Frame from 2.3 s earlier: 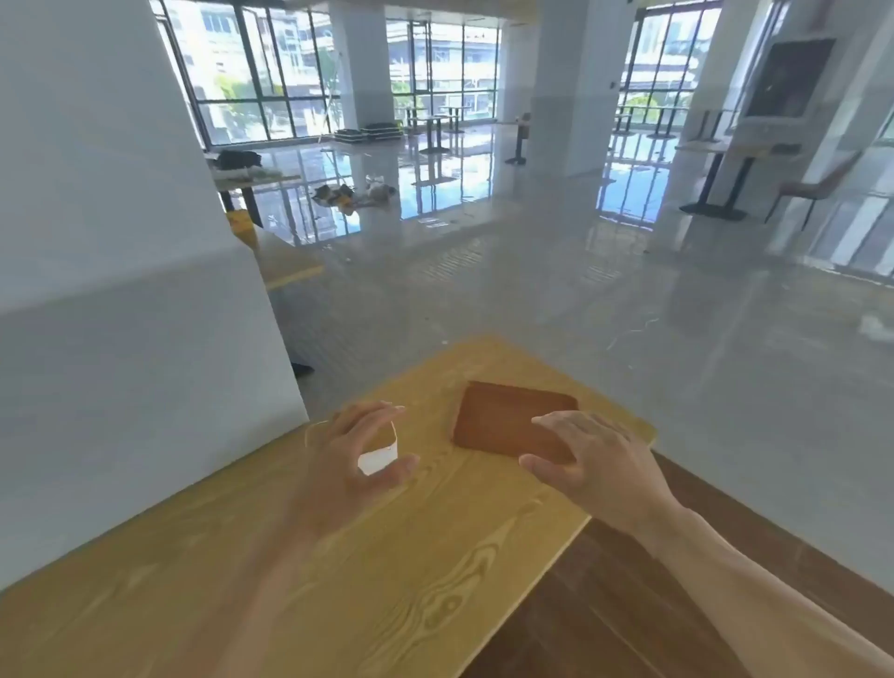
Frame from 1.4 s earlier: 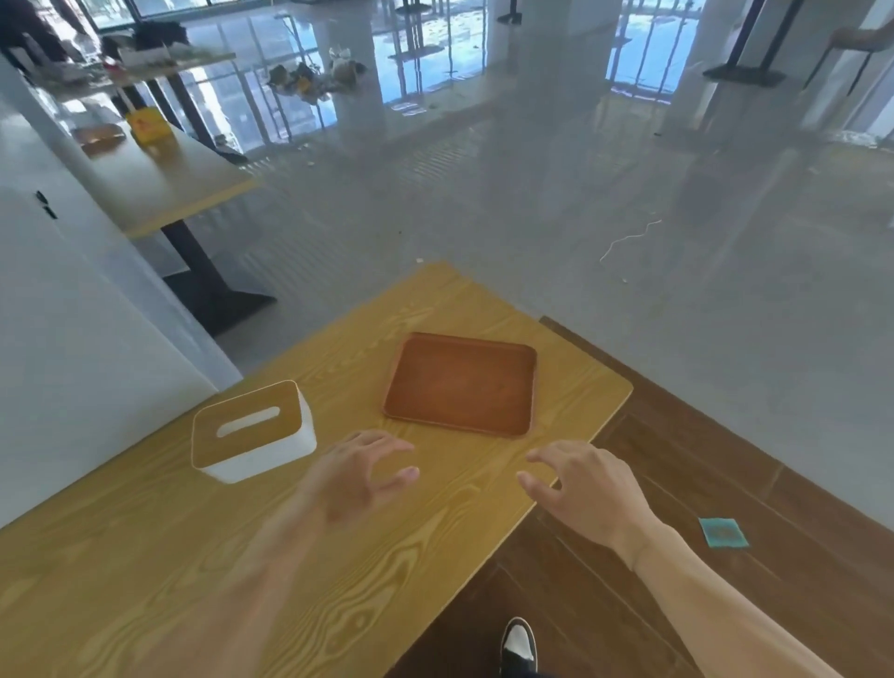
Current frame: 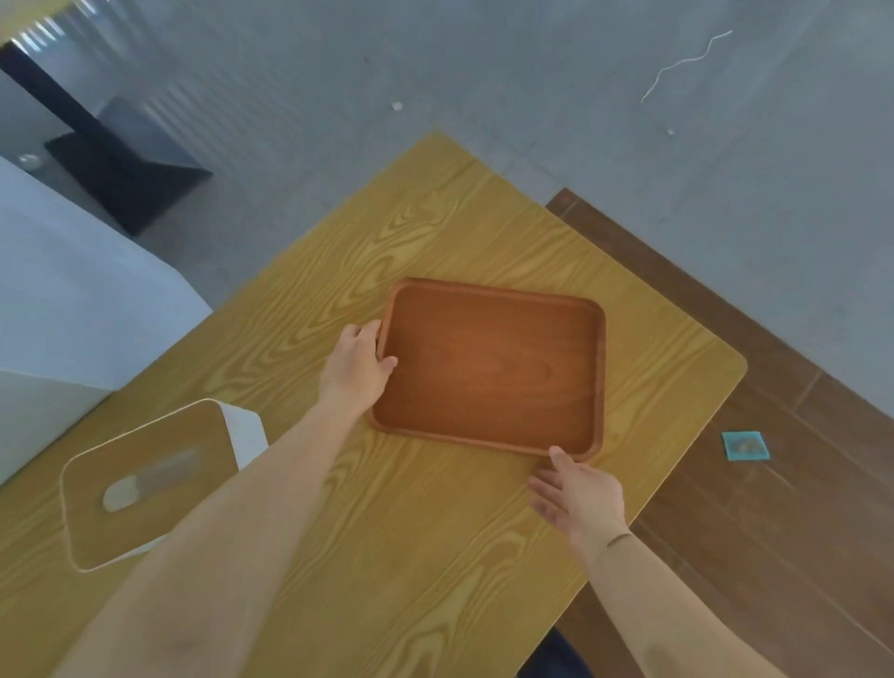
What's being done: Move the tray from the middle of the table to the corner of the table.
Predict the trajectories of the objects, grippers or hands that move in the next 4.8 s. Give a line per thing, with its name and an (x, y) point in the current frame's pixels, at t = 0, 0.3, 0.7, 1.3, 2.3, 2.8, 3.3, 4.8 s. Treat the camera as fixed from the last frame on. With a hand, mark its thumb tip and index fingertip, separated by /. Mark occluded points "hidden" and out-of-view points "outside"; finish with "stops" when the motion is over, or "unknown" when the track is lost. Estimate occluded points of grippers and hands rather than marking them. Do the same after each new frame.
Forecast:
brown wooden tray: (490, 368) (492, 369) (500, 358) (436, 430) outside outside outside (3, 593)
left hand: (391, 356)/(373, 320) (382, 366)/(376, 328) (379, 383)/(368, 343) (280, 558)/(220, 516) outside outside outside outside
right hand: (550, 454)/(551, 467) (556, 451)/(574, 452) (589, 434)/(600, 426) (593, 456)/(622, 415) outside outside outside (106, 598)/(135, 586)

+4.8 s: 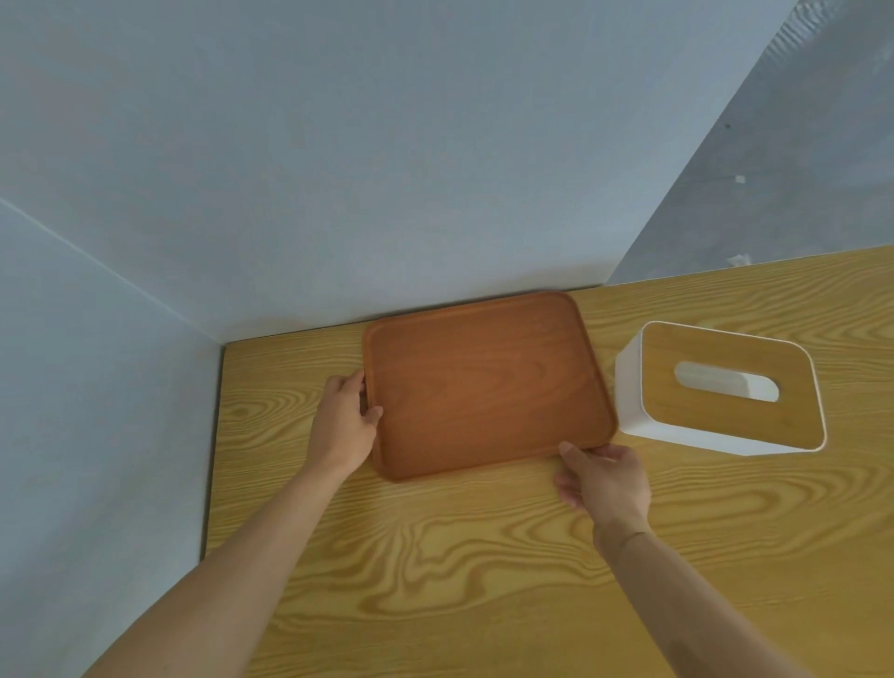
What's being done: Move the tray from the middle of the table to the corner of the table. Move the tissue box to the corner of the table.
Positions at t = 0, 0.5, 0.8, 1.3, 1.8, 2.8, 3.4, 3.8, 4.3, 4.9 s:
brown wooden tray: (486, 383) (491, 379) (490, 377) (489, 377) (506, 375) (516, 370) stops
white tissue box with wooden lid: (722, 389) (722, 389) (722, 389) (722, 389) (722, 389) (722, 389) (722, 389) (722, 389) (764, 380) (744, 380)
left hand: (379, 402)/(364, 365) (399, 420)/(364, 376) (450, 465)/(427, 394) (455, 466)/(387, 390) (472, 459)/(408, 383) (482, 450)/(424, 376) (590, 482)/(548, 386) (750, 470)/(679, 370) (764, 433)/(728, 320) (736, 436)/(727, 315)
right hand: (565, 445)/(591, 452) (544, 461)/(565, 440) (497, 464)/(516, 388) (517, 454)/(585, 369) (539, 448)/(611, 367) (545, 437)/(584, 362) (696, 467)/(693, 419) (870, 472)/(856, 391) (829, 441)/(837, 330) (799, 440)/(802, 313)

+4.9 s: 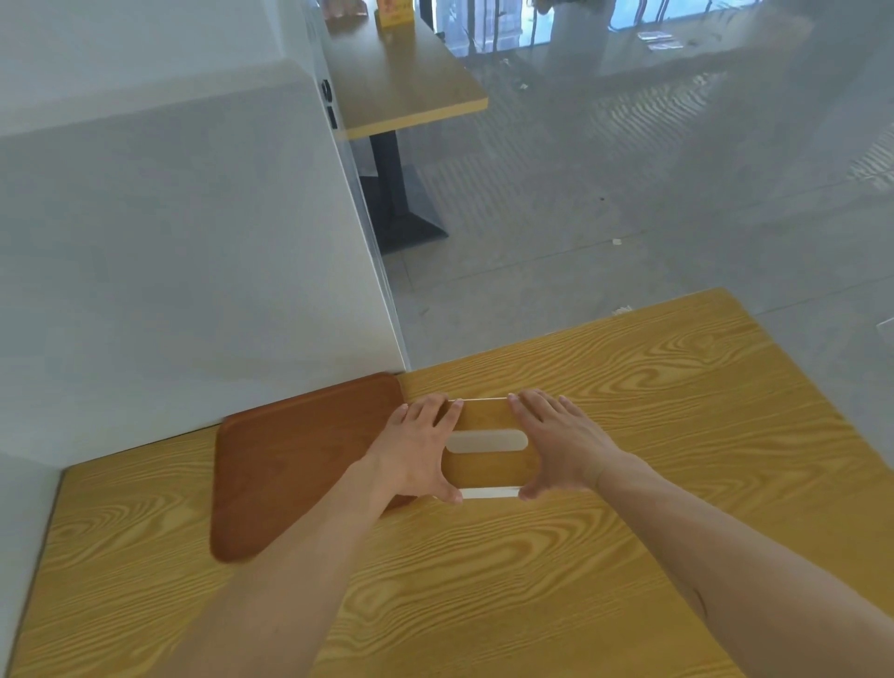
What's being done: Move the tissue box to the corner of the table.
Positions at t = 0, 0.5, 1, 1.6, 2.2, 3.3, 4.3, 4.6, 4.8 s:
white tissue box with wooden lid: (486, 446) (481, 485) (291, 579) (110, 662) (103, 620) (85, 613) (74, 517) (72, 499) (73, 492)
left hand: (466, 498)/(460, 395) (457, 559)/(439, 434) outside/(222, 542) outside/(25, 632) outside/(26, 590) outside (26, 629)/(7, 555) (25, 602)/(8, 532) (29, 591)/(8, 524)
right hand: (517, 494)/(512, 387) (512, 547)/(503, 417) (316, 656)/(290, 504) outside/(93, 590) outside/(92, 554) outside/(103, 636) (70, 598)/(92, 526) (65, 579)/(89, 509) (64, 571)/(89, 501)

